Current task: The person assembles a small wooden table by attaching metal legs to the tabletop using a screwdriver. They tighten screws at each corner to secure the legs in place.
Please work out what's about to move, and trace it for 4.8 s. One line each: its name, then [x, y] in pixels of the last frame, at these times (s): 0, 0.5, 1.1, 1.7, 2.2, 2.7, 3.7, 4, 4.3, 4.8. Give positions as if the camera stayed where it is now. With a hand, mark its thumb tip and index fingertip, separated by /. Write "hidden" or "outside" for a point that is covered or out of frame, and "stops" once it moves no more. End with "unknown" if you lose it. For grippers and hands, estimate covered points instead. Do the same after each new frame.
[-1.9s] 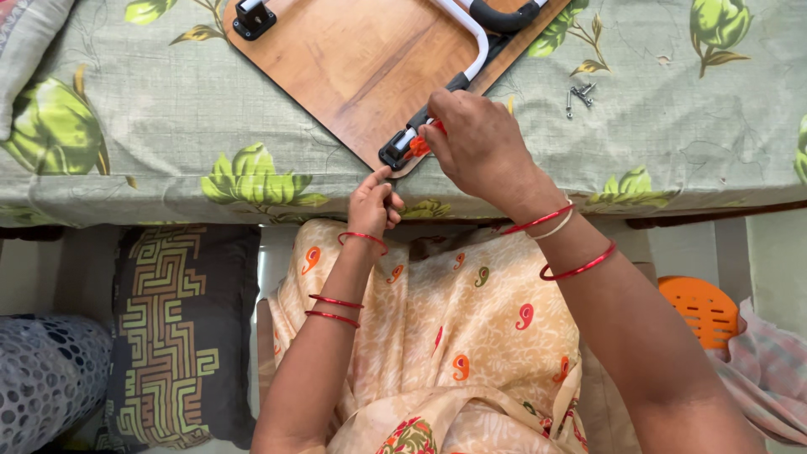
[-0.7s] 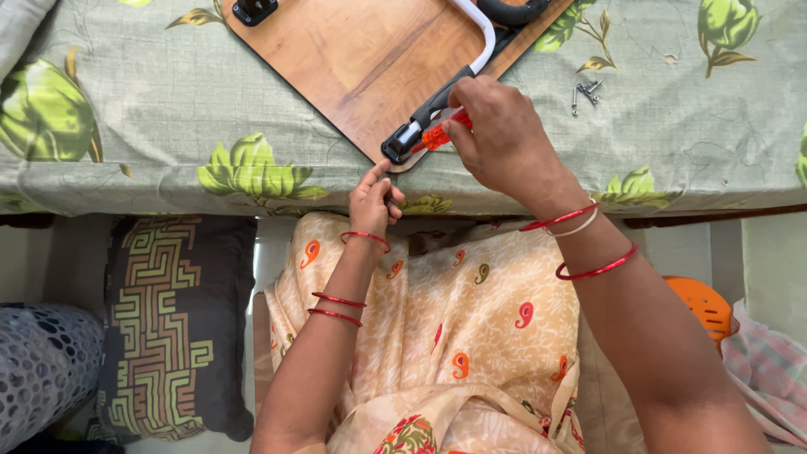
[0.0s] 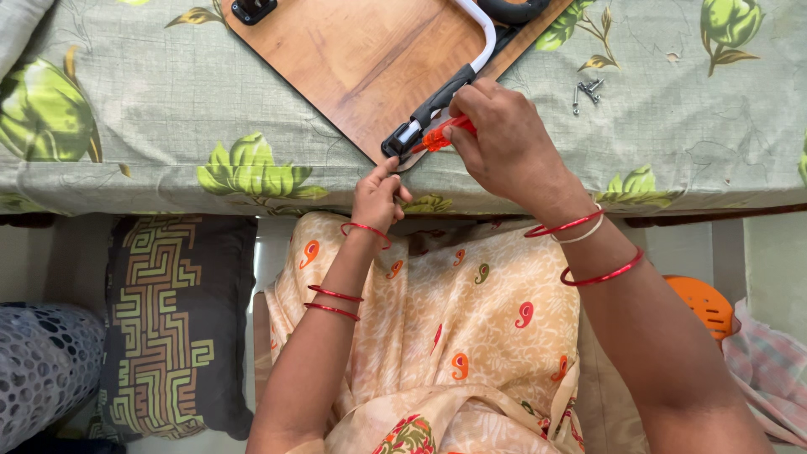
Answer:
right hand: [447, 130]/[459, 117] [442, 110]/[462, 99] [436, 119]/[457, 96] [431, 115]/[457, 86] [450, 124]/[455, 97] [456, 119]/[463, 96] [453, 136]/[463, 91] [453, 135]/[464, 110] [456, 145]/[457, 131] [460, 136]/[470, 121]

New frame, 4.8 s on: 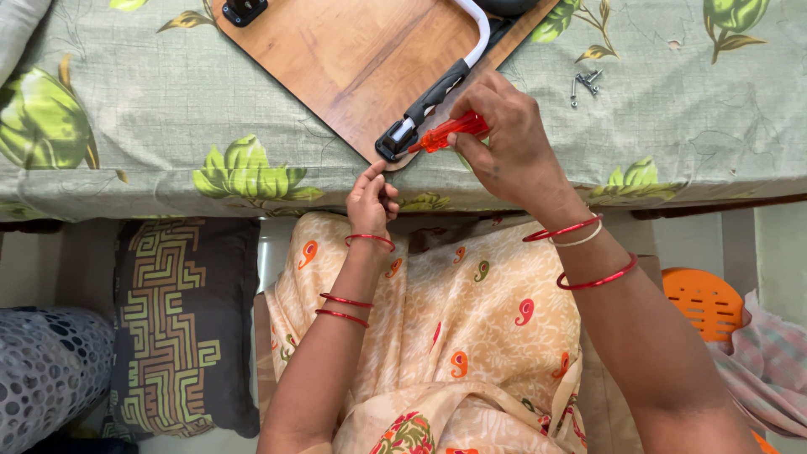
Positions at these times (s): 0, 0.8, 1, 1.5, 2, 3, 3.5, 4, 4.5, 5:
red-handled screwdriver: [441, 136] [463, 133] [467, 136] [471, 137] [460, 133] [443, 128] [441, 129] [443, 129] [450, 128] [440, 132]
left hand: [379, 178]/[384, 164] [395, 158]/[382, 155] [391, 155]/[383, 160] [389, 155]/[376, 156] [371, 151]/[369, 157] [383, 156]/[376, 165] stops
right hand: [451, 134]/[461, 119] [475, 128]/[483, 113] [478, 131]/[485, 117] [479, 132]/[490, 117] [472, 129]/[482, 114] [457, 124]/[466, 107] [454, 125]/[463, 108] [459, 124]/[468, 105] [466, 119]/[477, 103] [449, 124]/[457, 106]

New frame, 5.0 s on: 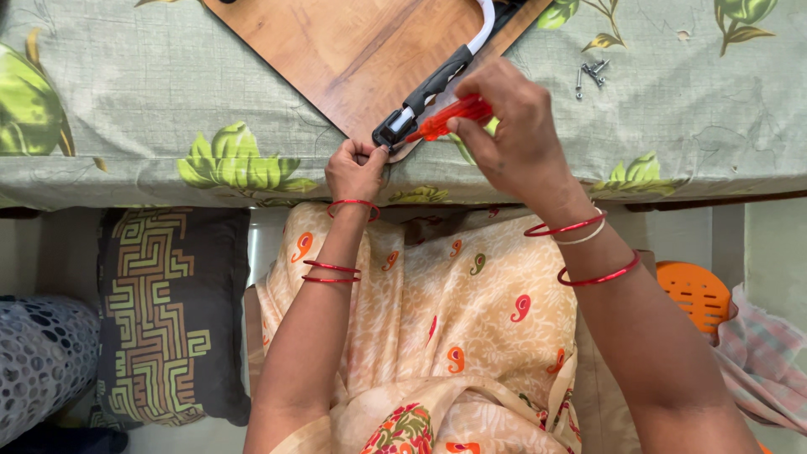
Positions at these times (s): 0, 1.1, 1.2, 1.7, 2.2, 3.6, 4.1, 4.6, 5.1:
red-handled screwdriver: [441, 124] [447, 128] [448, 127] [454, 131] [464, 120] [454, 123] [443, 124] stops
left hand: [382, 147]/[375, 156] [378, 155]/[383, 144] [380, 151]/[383, 139] [378, 160]/[382, 149] [372, 157]/[376, 147] [388, 143]/[364, 145] [396, 142]/[369, 141] [396, 142]/[369, 140] [394, 144]/[359, 134]
right hand: [451, 116]/[460, 97] [457, 102]/[479, 90] [458, 105]/[478, 89] [467, 111]/[486, 112] [481, 100]/[489, 108] [471, 106]/[482, 107] [457, 105]/[469, 105] [459, 100]/[474, 103] [464, 96]/[479, 100]

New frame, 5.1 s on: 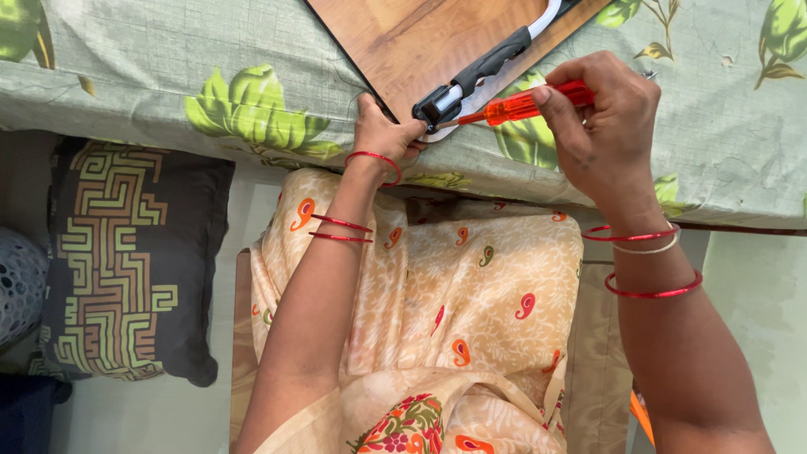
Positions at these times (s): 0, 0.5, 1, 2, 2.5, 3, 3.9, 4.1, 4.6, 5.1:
red-handled screwdriver: [512, 108] [507, 105] [514, 111] [508, 108] [511, 112] [514, 114] [513, 115] [519, 110] [520, 120] [517, 124]
right hand: [541, 87]/[555, 94] [527, 71]/[545, 63] [539, 84]/[558, 68] [530, 84]/[554, 82] [533, 91]/[556, 92] [526, 88]/[549, 75] [532, 97]/[548, 97] [536, 115]/[546, 97] [535, 116]/[552, 88] [530, 107]/[551, 79]

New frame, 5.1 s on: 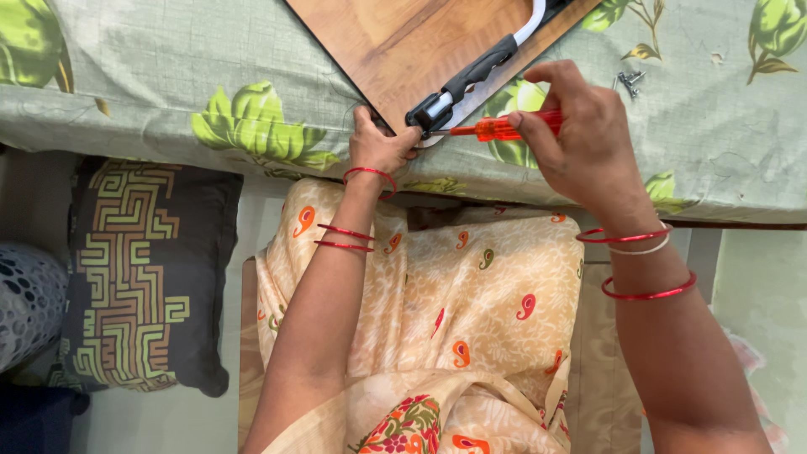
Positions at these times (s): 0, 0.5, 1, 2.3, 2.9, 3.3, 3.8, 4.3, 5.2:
right hand: [513, 110]/[531, 83] [524, 105]/[539, 93] [522, 102]/[536, 81] [529, 110]/[542, 103] [529, 100]/[540, 92] [527, 117]/[539, 87] [525, 111]/[544, 78] [523, 105]/[537, 87] [533, 97]/[546, 99]

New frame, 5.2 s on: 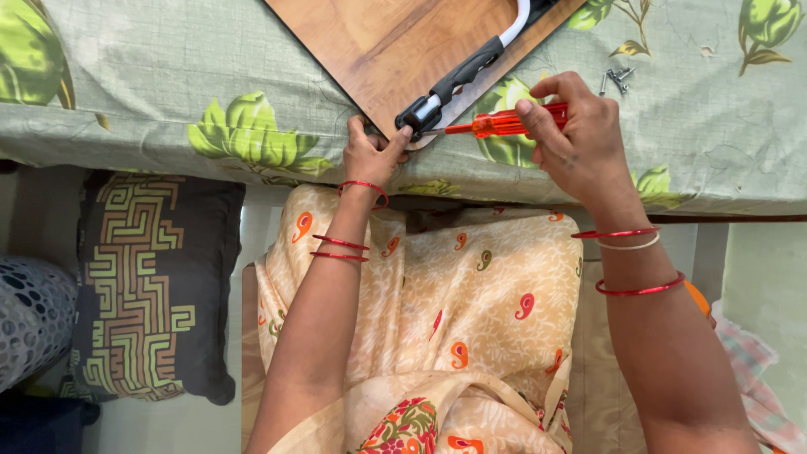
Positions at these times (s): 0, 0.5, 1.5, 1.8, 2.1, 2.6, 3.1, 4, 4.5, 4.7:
red-handled screwdriver: [501, 124] [493, 123] [500, 128] [501, 124] [502, 129] [504, 132] [505, 143] [532, 135] [583, 153] [600, 155]
left hand: [409, 130]/[367, 120] [412, 135]/[371, 122] [413, 134]/[371, 120] [412, 134]/[370, 121] [413, 134]/[369, 122] [419, 138]/[370, 124] [415, 134]/[364, 122] [424, 137]/[414, 142] [509, 135]/[500, 141] [518, 107]/[507, 113]
right hand: [518, 99]/[532, 100] [520, 106]/[531, 92] [528, 94]/[536, 96] [526, 109]/[543, 84] [533, 103]/[537, 104] [530, 108]/[530, 105] [540, 113]/[539, 118] [570, 115]/[566, 122] [628, 155]/[619, 159] [643, 165]/[632, 169]

